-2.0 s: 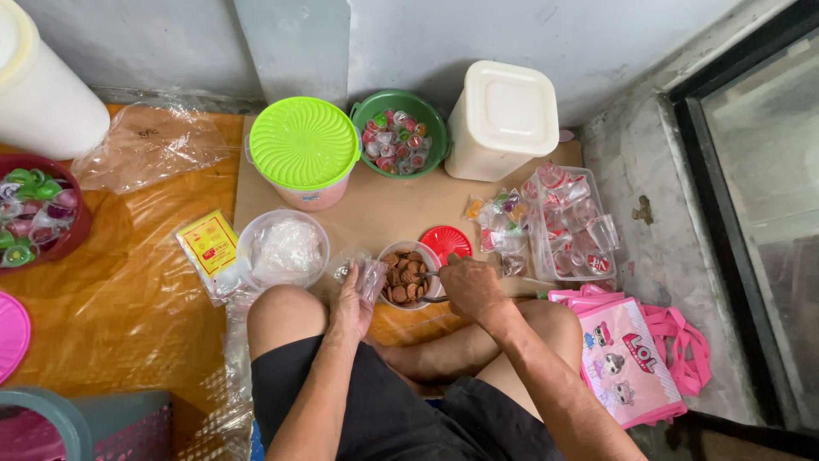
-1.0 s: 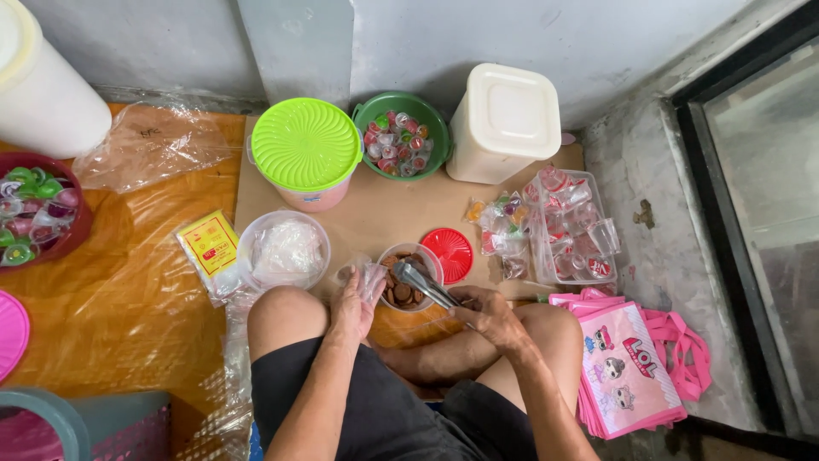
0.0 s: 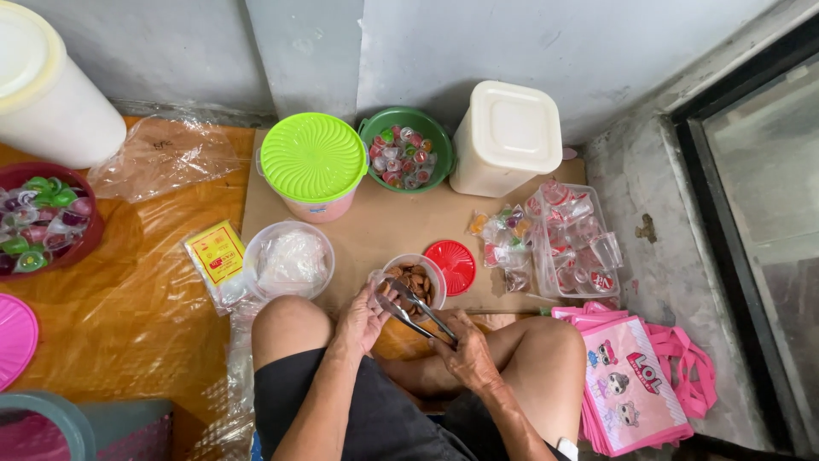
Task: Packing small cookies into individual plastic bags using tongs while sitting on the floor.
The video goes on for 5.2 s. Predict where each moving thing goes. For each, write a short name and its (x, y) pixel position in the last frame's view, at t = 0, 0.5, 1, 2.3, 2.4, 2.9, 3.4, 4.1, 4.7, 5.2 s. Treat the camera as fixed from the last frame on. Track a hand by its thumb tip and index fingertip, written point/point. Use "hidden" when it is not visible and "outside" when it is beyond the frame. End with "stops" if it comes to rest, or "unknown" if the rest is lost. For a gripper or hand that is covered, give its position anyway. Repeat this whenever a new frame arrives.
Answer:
metal tongs: (417, 314) (443, 299) (424, 302) (436, 308) (442, 309) (429, 305) (432, 304) (421, 309) (456, 319) (468, 320)
small clear plastic bag: (375, 295) (370, 284) (367, 285) (369, 288) (370, 287) (370, 288) (368, 287) (366, 285) (389, 309) (412, 331)
left hand: (370, 283)/(378, 282) (370, 279)/(374, 278) (367, 275)/(374, 278) (368, 278)/(370, 277) (371, 278)/(372, 278) (371, 277)/(376, 277) (370, 278)/(373, 278) (361, 276)/(364, 275) (388, 309)/(398, 300) (402, 327)/(407, 320)
right hand: (436, 345)/(432, 315) (460, 327)/(465, 302) (437, 318)/(440, 316) (456, 330)/(457, 314) (464, 326)/(460, 312) (450, 314)/(452, 309) (462, 327)/(457, 314) (445, 332)/(443, 316) (438, 331)/(447, 314) (438, 345)/(443, 348)

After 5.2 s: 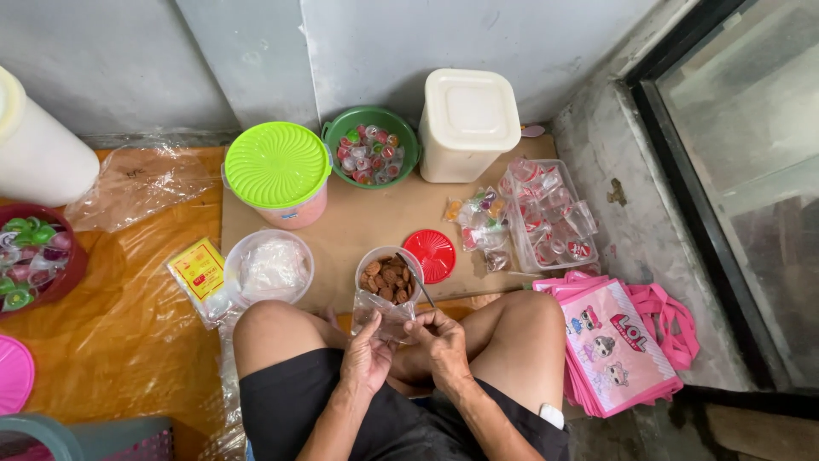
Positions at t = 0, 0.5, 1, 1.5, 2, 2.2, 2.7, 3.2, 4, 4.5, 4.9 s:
small clear plastic bag: (384, 318) (397, 324) (410, 326) (409, 330) (403, 333) stops
left hand: (376, 316)/(381, 309) (390, 324)/(397, 317) (408, 338)/(399, 334) (402, 335)/(402, 331) (405, 339)/(391, 318) stops
right hand: (409, 327)/(414, 329) (426, 313)/(424, 315) (429, 312)/(432, 315) (419, 335)/(421, 314) (424, 331)/(432, 318) (422, 332)/(431, 322) (421, 336)/(427, 324) (424, 332)/(434, 327) (421, 336)/(430, 326) (418, 338)/(428, 329) (414, 338)/(425, 329)

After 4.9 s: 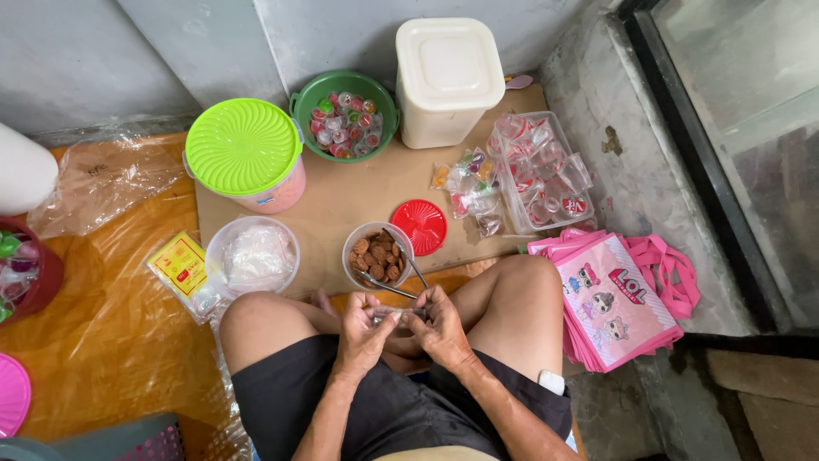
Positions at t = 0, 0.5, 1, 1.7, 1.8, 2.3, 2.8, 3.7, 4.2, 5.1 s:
small clear plastic bag: (394, 318) (394, 317) (392, 324) (388, 318) (389, 315) (391, 316) (384, 316) (487, 212) (487, 221) (487, 221)
left hand: (398, 315)/(379, 303) (386, 311)/(360, 300) (385, 320)/(369, 311) (376, 312)/(363, 303) (377, 311)/(361, 301) (377, 312)/(362, 310) (355, 305)/(342, 306) (292, 297)/(273, 296) (258, 262)/(255, 255) (337, 303)/(332, 276)
right hand: (406, 318)/(416, 307) (403, 316)/(417, 308) (411, 321)/(416, 309) (416, 309)/(426, 301) (415, 303)/(431, 295) (422, 295)/(421, 283) (399, 322)/(395, 304) (501, 212)/(520, 211) (445, 276)/(454, 255) (404, 303)/(403, 297)

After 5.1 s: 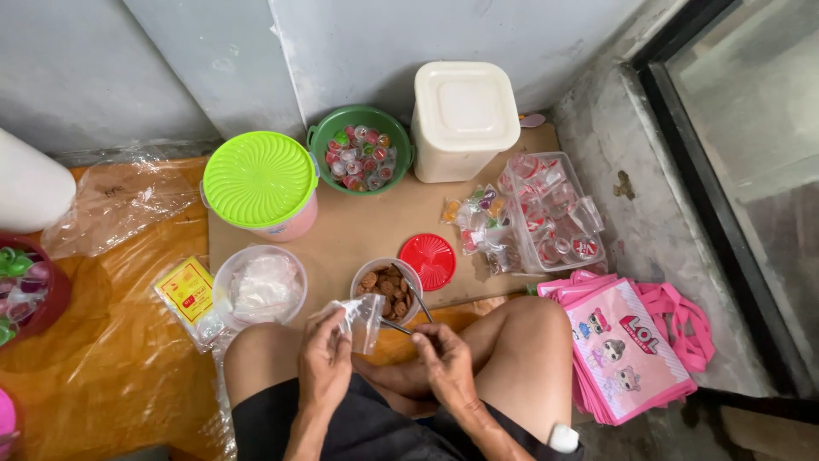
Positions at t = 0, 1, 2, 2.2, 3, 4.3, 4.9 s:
small clear plastic bag: (357, 321) (308, 338) hidden hidden hidden hidden hidden
stack of clear plastic bags: (220, 378) (220, 378) (220, 378) (220, 378) (220, 378) (246, 377) (240, 377)
left hand: (347, 338)/(344, 310) (287, 378)/(273, 368) (251, 434)/(263, 439) (246, 433)/(232, 435) outside (264, 389)/(260, 380) (261, 388)/(246, 375)
right hand: (415, 341)/(414, 334) (404, 373)/(400, 368) (397, 364)/(396, 358) (396, 365)/(395, 363) (387, 383)/(387, 372) (391, 388)/(393, 375) (392, 389)/(390, 377)

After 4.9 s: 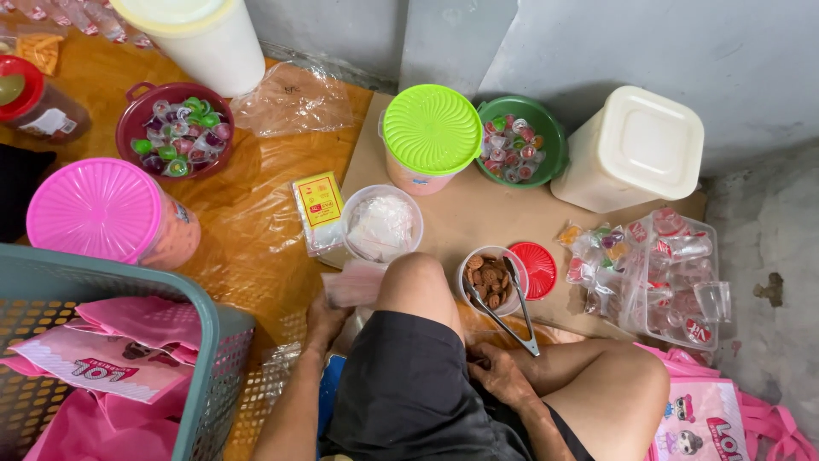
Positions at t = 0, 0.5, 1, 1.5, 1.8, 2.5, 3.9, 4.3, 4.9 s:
stack of clear plastic bags: (353, 289) (313, 279) (311, 291) (303, 282) (298, 269) (323, 318) (305, 337) stops
small clear plastic bag: hidden hidden hidden hidden hidden hidden hidden (382, 179) (348, 211)
left hand: (354, 307)/(344, 290) (298, 281)/(283, 270) (301, 290)/(287, 262) (283, 284)/(285, 280) (282, 276)/(279, 258) (303, 318)/(292, 309) (384, 190)/(385, 179) (375, 171)/(377, 166) (326, 199)/(326, 194)

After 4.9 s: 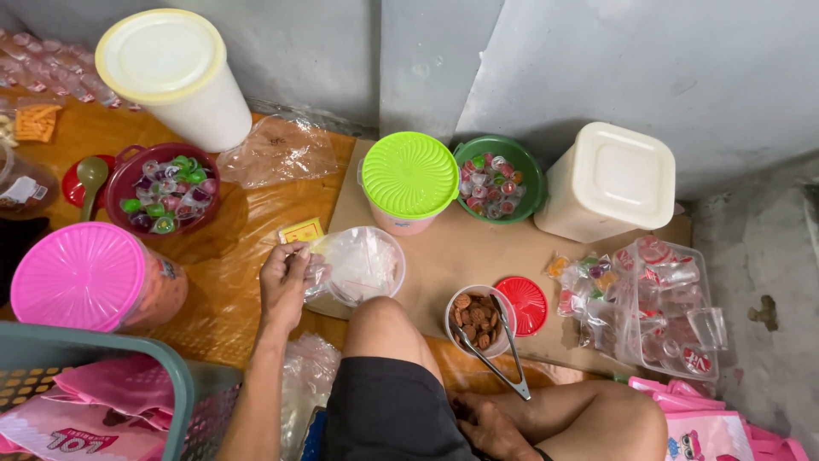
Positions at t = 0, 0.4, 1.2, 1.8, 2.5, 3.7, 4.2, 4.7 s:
metal tongs: (498, 356) (498, 356) (498, 356) (509, 352) (506, 351) (497, 376) (493, 360) (481, 343)
small clear plastic bag: (328, 265) (462, 373) (472, 389) (462, 341) (452, 317) (452, 318) (441, 312) (440, 307)
left hand: (305, 255)/(305, 250) (441, 348)/(446, 348) (464, 397)/(442, 356) (474, 353)/(460, 345) (471, 327)/(465, 322) (468, 320)/(456, 311) (437, 306)/(444, 315) (447, 306)/(449, 308)
right hand: (461, 425)/(451, 405) (490, 383)/(483, 381) (490, 404)/(488, 409) (513, 374)/(539, 359) (514, 377)/(531, 364) (522, 401)/(515, 395) (508, 398)/(519, 375) (493, 370)/(505, 357)

